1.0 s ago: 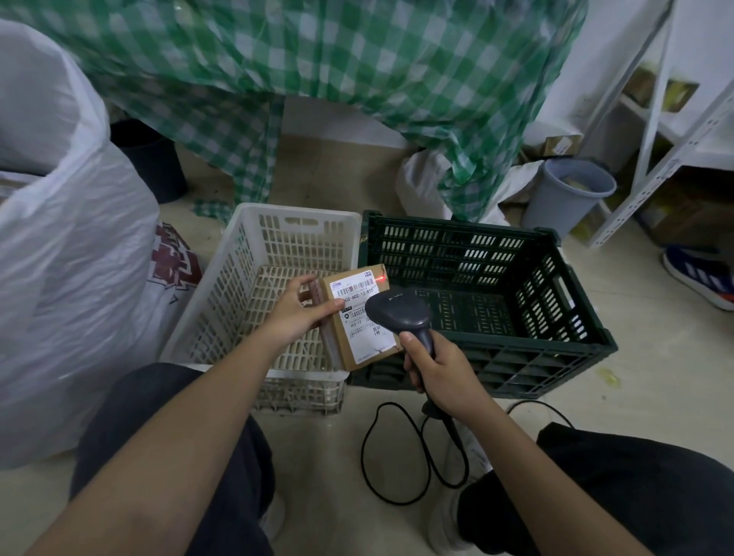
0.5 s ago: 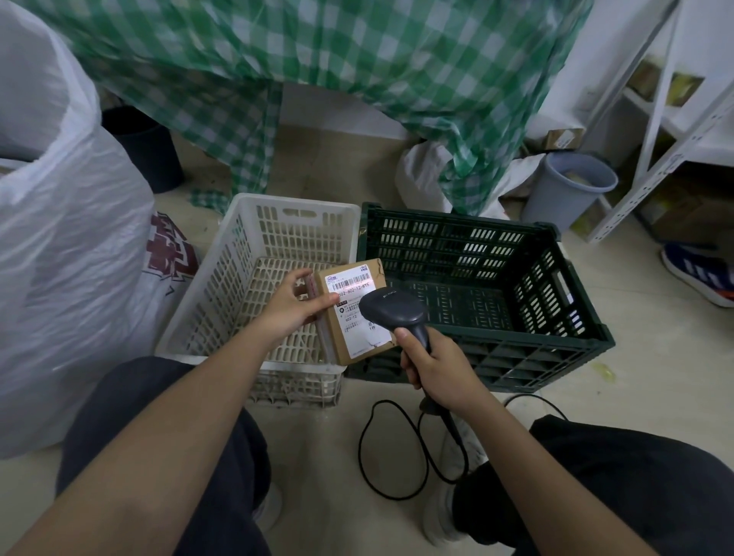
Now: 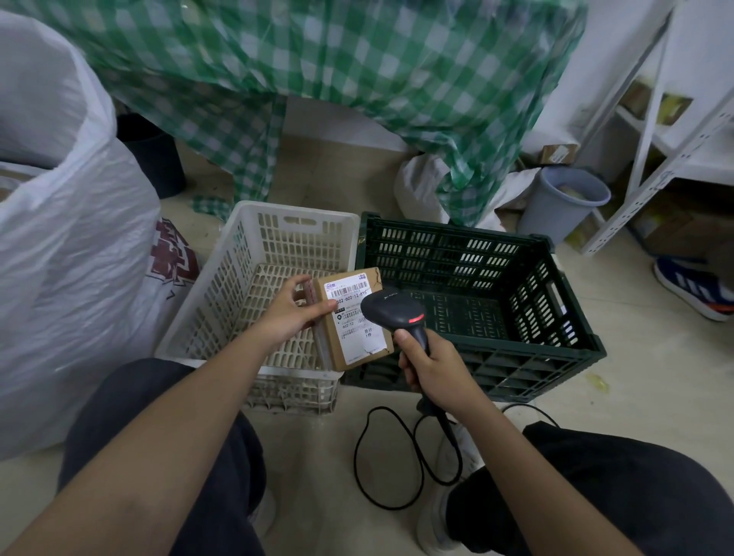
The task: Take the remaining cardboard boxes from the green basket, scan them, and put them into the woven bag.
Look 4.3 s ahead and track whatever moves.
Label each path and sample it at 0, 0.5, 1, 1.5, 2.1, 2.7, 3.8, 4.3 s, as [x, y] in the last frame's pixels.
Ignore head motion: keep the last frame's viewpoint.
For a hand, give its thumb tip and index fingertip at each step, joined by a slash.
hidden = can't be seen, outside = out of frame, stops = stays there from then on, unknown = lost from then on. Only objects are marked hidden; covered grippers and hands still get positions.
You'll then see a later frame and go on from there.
small cardboard box with white shipping label: [351, 319] [319, 259] outside outside outside outside hidden hidden
black corded barcode scanner: [400, 316] [432, 233] [234, 16] [22, 12] [105, 40] [144, 77] outside outside
left hand: [336, 303]/[312, 275] [304, 241]/[267, 198] outside outside outside outside outside outside
right hand: [397, 330]/[402, 354] [420, 244]/[412, 251] [209, 28]/[218, 74] [0, 31]/[36, 64] [100, 108]/[114, 78] [120, 130]/[151, 116] outside outside

